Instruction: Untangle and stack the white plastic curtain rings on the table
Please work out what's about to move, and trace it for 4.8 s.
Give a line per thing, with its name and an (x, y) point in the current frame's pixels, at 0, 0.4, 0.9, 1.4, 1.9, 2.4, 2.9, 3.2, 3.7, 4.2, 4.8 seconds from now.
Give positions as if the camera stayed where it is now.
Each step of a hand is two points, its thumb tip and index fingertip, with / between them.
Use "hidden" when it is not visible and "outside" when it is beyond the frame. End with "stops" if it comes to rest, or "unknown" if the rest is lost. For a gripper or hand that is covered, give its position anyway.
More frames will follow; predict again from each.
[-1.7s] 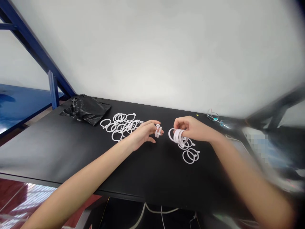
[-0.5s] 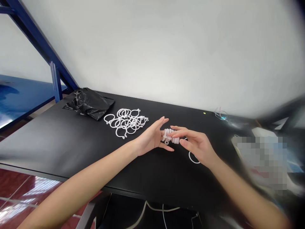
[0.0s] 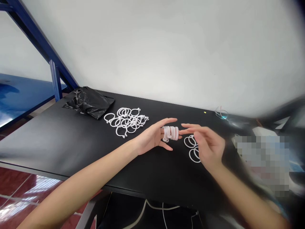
stack of white curtain rings: (171, 134) (178, 144) (178, 140) (168, 134) (173, 142) (173, 143) (172, 145) (171, 149) (173, 153) (174, 147) (177, 153)
left hand: (170, 121)/(179, 121) (185, 155)/(192, 155) (175, 145)/(177, 134) (171, 133)/(176, 132) (184, 148)/(189, 138) (180, 147)/(187, 137) (177, 148)/(186, 139) (169, 148)/(179, 139) (178, 155)/(186, 147) (173, 148)/(181, 143) (176, 149)/(168, 157)
right hand: (192, 132)/(186, 131) (173, 147)/(168, 136) (176, 141)/(177, 139) (169, 152)/(172, 135) (168, 154)/(169, 150) (174, 152)/(167, 150) (164, 159)/(165, 156) (166, 146)/(167, 159) (175, 162)/(178, 181) (176, 153)/(172, 167) (176, 156)/(172, 175)

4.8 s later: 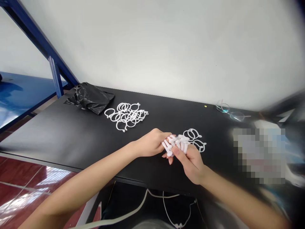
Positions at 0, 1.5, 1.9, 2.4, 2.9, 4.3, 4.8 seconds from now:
stack of white curtain rings: (175, 144) (140, 122) (140, 121) stops
small bunch of white curtain rings: (195, 139) (195, 139) (195, 141) (195, 132) (202, 131) (180, 133) (174, 135)
left hand: (174, 141)/(167, 149) (141, 120)/(137, 122) (140, 119)/(138, 114) (175, 132)/(177, 124) (188, 128)/(188, 127) (184, 137)/(169, 135) (168, 133)/(173, 131)
right hand: (173, 147)/(170, 165) (199, 136)/(199, 130) (199, 143)/(193, 138) (197, 130)/(193, 124) (205, 127)/(203, 127) (176, 139)/(175, 131) (172, 144)/(171, 131)

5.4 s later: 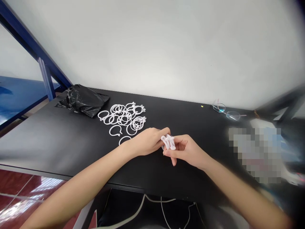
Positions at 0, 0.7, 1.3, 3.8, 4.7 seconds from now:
small bunch of white curtain rings: (168, 142) (168, 147) (158, 135) (152, 139) hidden
pile of white curtain rings: (122, 118) (122, 118) (122, 118) (122, 118) (127, 122)
left hand: (166, 140)/(168, 142) (173, 138)/(176, 149) (148, 133)/(154, 135) (143, 131)/(147, 124) (123, 132)/(119, 107)
right hand: (163, 155)/(166, 154) (171, 162)/(166, 172) (230, 129)/(226, 120) (213, 148)/(210, 139) (135, 149)/(139, 125)

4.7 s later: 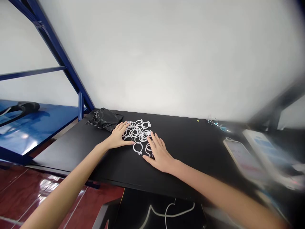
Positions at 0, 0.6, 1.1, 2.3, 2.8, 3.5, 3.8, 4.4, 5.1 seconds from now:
pile of white curtain rings: (138, 134) (138, 130) (157, 133) (168, 140) (170, 138) stops
left hand: (134, 143)/(131, 123) (142, 132)/(142, 121) (162, 137)/(160, 128) (164, 152)/(167, 134) (160, 135)/(162, 129) (162, 134)/(162, 134) (164, 138)/(163, 138) (161, 136)/(160, 138) (172, 143)/(171, 133)
right hand: (144, 156)/(146, 137) (135, 148)/(141, 124) (157, 144)/(159, 132) (173, 135)/(172, 131) (181, 129)/(178, 128) (168, 145)/(168, 146) (169, 144)/(167, 144) (173, 137)/(172, 138) (175, 136)/(175, 135)

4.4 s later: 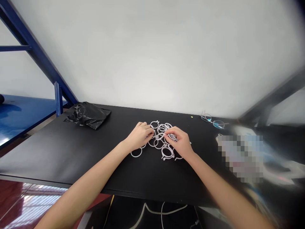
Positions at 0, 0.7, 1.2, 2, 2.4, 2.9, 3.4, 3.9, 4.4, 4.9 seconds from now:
white curtain ring: hidden (159, 134) (155, 136) (124, 120) stops
white curtain ring: (136, 151) (136, 151) (136, 151) (136, 151) (142, 159) (161, 137) (158, 140) (160, 143) (157, 144) (140, 134)
left hand: (153, 133)/(152, 136) (164, 142)/(163, 131) (162, 143)/(164, 134) (129, 122)/(125, 115) (147, 124)/(148, 118) (162, 136)/(165, 136) (160, 134)/(160, 142) (161, 142)/(164, 139) (153, 142)/(158, 145) (136, 117)/(134, 121)
right hand: (165, 135)/(165, 136) (167, 135)/(167, 134) (165, 138)/(162, 138) (161, 141)/(156, 139) (146, 164)/(141, 166) (161, 139)/(158, 141) (166, 139)/(164, 134) (163, 145)/(161, 143) (160, 151)/(155, 150) (168, 138)/(167, 132)

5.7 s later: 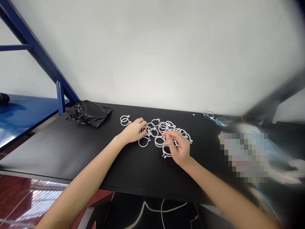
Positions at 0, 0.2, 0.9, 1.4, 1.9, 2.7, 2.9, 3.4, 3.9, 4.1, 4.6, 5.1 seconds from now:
white curtain ring: hidden (147, 132) (154, 134) (155, 131) (154, 131) (157, 137) (158, 138) (153, 132) (129, 121) (129, 121) (126, 123) (126, 123)
left hand: (146, 128)/(148, 128) (148, 128)/(150, 130) (158, 130)/(159, 127) (155, 127)/(162, 124) (154, 130)/(159, 125) (159, 137)/(160, 135) (158, 136)/(157, 140) (153, 129)/(152, 136) (133, 116)/(131, 122) (134, 117)/(134, 119) (143, 130)/(146, 129) (149, 127)/(150, 126)
right hand: (168, 137)/(163, 134) (168, 136)/(162, 135) (162, 136)/(160, 135) (167, 131)/(166, 129) (164, 134)/(164, 127) (160, 143)/(157, 142) (160, 145)/(156, 144) (163, 143)/(159, 138) (168, 137)/(164, 134) (169, 136)/(164, 136) (169, 137)/(165, 138) (164, 139)/(161, 139)

